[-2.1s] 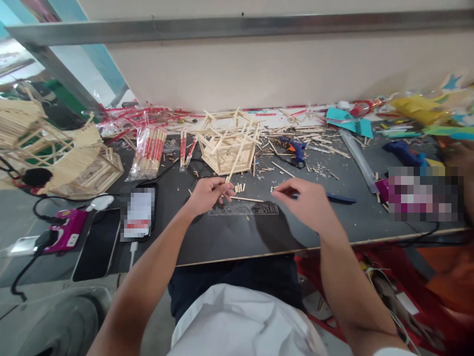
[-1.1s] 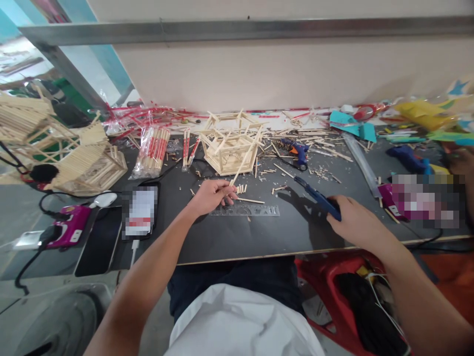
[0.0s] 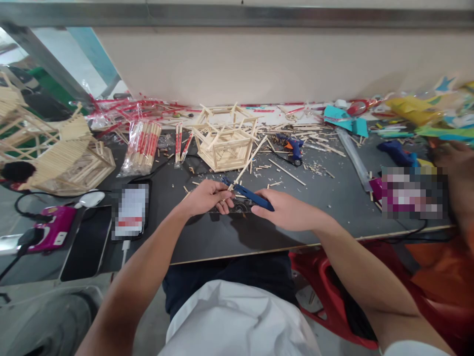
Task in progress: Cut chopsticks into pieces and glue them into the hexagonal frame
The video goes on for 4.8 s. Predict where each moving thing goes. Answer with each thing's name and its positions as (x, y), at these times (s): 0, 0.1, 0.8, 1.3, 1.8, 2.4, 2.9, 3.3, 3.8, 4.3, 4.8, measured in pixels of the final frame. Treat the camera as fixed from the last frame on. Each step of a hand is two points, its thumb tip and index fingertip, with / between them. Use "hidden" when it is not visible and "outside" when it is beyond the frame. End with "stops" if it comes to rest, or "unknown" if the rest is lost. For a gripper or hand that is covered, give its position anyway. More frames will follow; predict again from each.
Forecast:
blue ratchet cutter: (250, 195) (250, 195) (249, 195) (250, 195) (249, 194) (249, 194) (249, 192) (248, 190) (253, 184) (305, 185) (333, 190)
wooden chopstick: (248, 163) (249, 163) (243, 165) (243, 163) (244, 163) (246, 162) (244, 163) (241, 164) (258, 172) (276, 181) (276, 181)
short chopstick piece: (230, 188) (230, 188) (229, 189) (230, 186) (230, 187) (231, 188) (232, 187) (230, 185) (225, 182) (216, 175) hidden
left hand: (237, 196)/(233, 200) (236, 196)/(233, 201) (235, 195)/(231, 200) (239, 194)/(233, 197) (238, 195)/(232, 199) (239, 196)/(234, 199) (240, 193)/(235, 198) (236, 191)/(235, 197) (234, 188)/(230, 194) (218, 179)/(218, 180) (215, 190)/(215, 192)
right hand: (252, 207)/(254, 206) (252, 208)/(254, 208) (246, 203)/(254, 206) (248, 200)/(255, 204) (249, 201)/(256, 202) (250, 202)/(257, 204) (250, 200)/(258, 202) (250, 198)/(260, 202) (254, 194)/(266, 198) (302, 195)/(310, 194) (327, 198)/(350, 193)

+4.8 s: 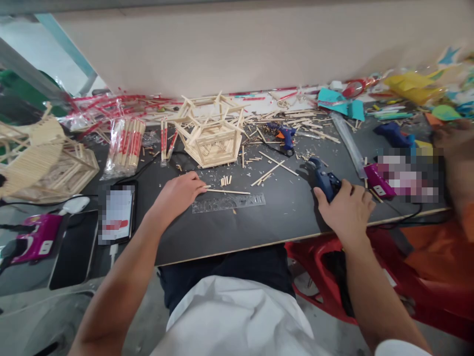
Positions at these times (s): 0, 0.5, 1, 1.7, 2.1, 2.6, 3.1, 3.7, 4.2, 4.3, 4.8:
wooden chopstick: (268, 173) (268, 173) (258, 182) (252, 168) (243, 169) (240, 170) (233, 169) (228, 169) (224, 182) (223, 186) (226, 187)
thin wooden stick: (227, 192) (225, 183) (230, 181) (229, 183) (224, 177) (224, 177) (223, 173) (217, 171) (212, 169) stops
left hand: (204, 188)/(205, 190) (204, 187)/(200, 189) (207, 181)/(204, 182) (207, 186)/(203, 187) (210, 179)/(206, 181) (210, 180)/(207, 181) (210, 174)/(207, 177) (212, 176)/(215, 174) (218, 186)/(220, 185) (216, 188)/(217, 186) (213, 189)/(212, 188)
right hand: (319, 189)/(343, 183) (314, 186)/(330, 177) (262, 177)/(259, 179) (257, 167)/(255, 170) (239, 174)/(241, 177) (239, 176)/(243, 178) (237, 169)/(239, 169) (237, 170)/(235, 172) (228, 182)/(228, 185) (228, 184)/(230, 186) (231, 186)/(229, 186)

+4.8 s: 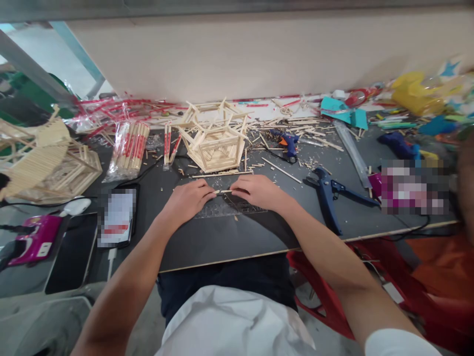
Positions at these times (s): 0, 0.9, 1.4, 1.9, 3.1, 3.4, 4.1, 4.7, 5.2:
blue ratchet cutter: (328, 190) (328, 190) (328, 190) (328, 190) (328, 190) (328, 190) (328, 190) (328, 192) (293, 193)
wooden chopstick: (228, 192) (244, 171) (241, 172) (219, 164) (216, 167) (217, 166) (221, 162) stops
short chopstick piece: hidden (219, 189) (223, 188) (215, 186) (216, 195) (216, 195) (215, 183) stops
left hand: (215, 194)/(214, 193) (218, 191)/(219, 193) (228, 193)/(228, 199) (222, 186)/(223, 193) (223, 192)/(223, 200) (224, 193)/(222, 202) (219, 189)/(220, 196) (219, 189)/(217, 196) (219, 191)/(216, 197)
right hand: (233, 192)/(231, 192) (230, 188)/(229, 191) (224, 193)/(226, 191) (213, 180)/(217, 186) (211, 183)/(215, 189) (211, 185)/(217, 190) (248, 186)/(245, 177) (334, 201)/(339, 196) (287, 208)/(297, 211)

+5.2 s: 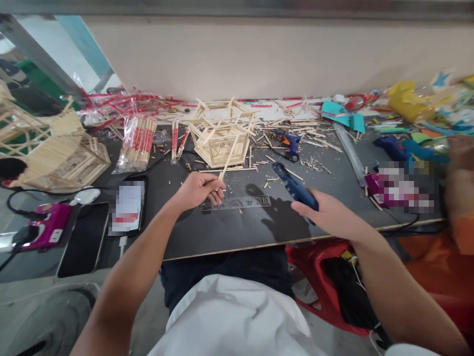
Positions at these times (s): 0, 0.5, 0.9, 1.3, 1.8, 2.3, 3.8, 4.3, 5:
blue ratchet cutter: (296, 188) (244, 191) (244, 191) (243, 192) (239, 192) (241, 191) (319, 188) stops
wooden chopstick: (230, 157) (237, 162) (238, 168) (238, 168) (235, 168) hidden (221, 177) (221, 177) (222, 182)
short chopstick piece: (221, 177) (224, 183) (226, 187) (225, 187) (224, 186) (223, 185) hidden hidden hidden
left hand: (227, 183)/(223, 190) (230, 190)/(225, 197) (229, 194)/(226, 201) (230, 193)/(225, 201) (229, 193)/(223, 201) (226, 192)/(223, 201) (216, 186)/(215, 189) stops
right hand: (290, 201)/(299, 205) (245, 203)/(247, 206) (245, 203)/(246, 205) (244, 202)/(247, 207) (240, 199)/(252, 208) (242, 200)/(252, 207) (313, 195)/(341, 188) (259, 183)/(257, 175) (224, 182)/(225, 183)

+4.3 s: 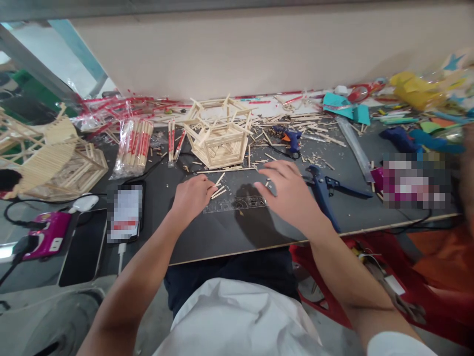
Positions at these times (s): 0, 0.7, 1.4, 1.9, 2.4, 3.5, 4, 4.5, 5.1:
wooden chopstick: (220, 179) (221, 183) (223, 172) (221, 172) (222, 171) (225, 167) (222, 173) stops
left hand: (215, 186)/(213, 191) (217, 186)/(212, 189) (227, 180)/(229, 187) (228, 182)/(230, 188) (227, 181)/(229, 188) (226, 178)/(228, 182) (227, 183)/(232, 189) (229, 184)/(232, 190) (229, 185)/(228, 193)
right hand: (259, 184)/(257, 175) (223, 183)/(224, 185) (222, 168)/(223, 171) (219, 169)/(222, 173) (221, 167)/(223, 171) (222, 176)/(225, 170) (218, 177)/(225, 175) (217, 177)/(221, 179) (226, 178)/(227, 175)

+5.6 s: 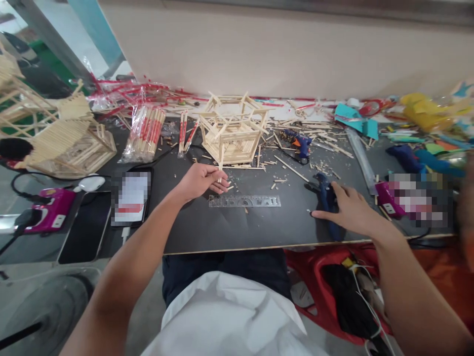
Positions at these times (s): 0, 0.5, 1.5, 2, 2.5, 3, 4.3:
blue ratchet cutter: (326, 196) (305, 191) (250, 178) (248, 180) (242, 179) (246, 182) (330, 189)
wooden chopstick: (221, 163) (222, 164) (231, 169) (230, 171) (228, 171) (231, 170) hidden
short chopstick piece: (220, 170) (221, 171) (227, 176) (227, 179) (225, 178) (227, 178) hidden
left hand: (230, 174)/(227, 181) (230, 174)/(226, 182) (237, 185)/(231, 191) (237, 187)/(230, 193) (234, 186)/(228, 193) (236, 186)/(229, 193) (223, 177)/(219, 185)

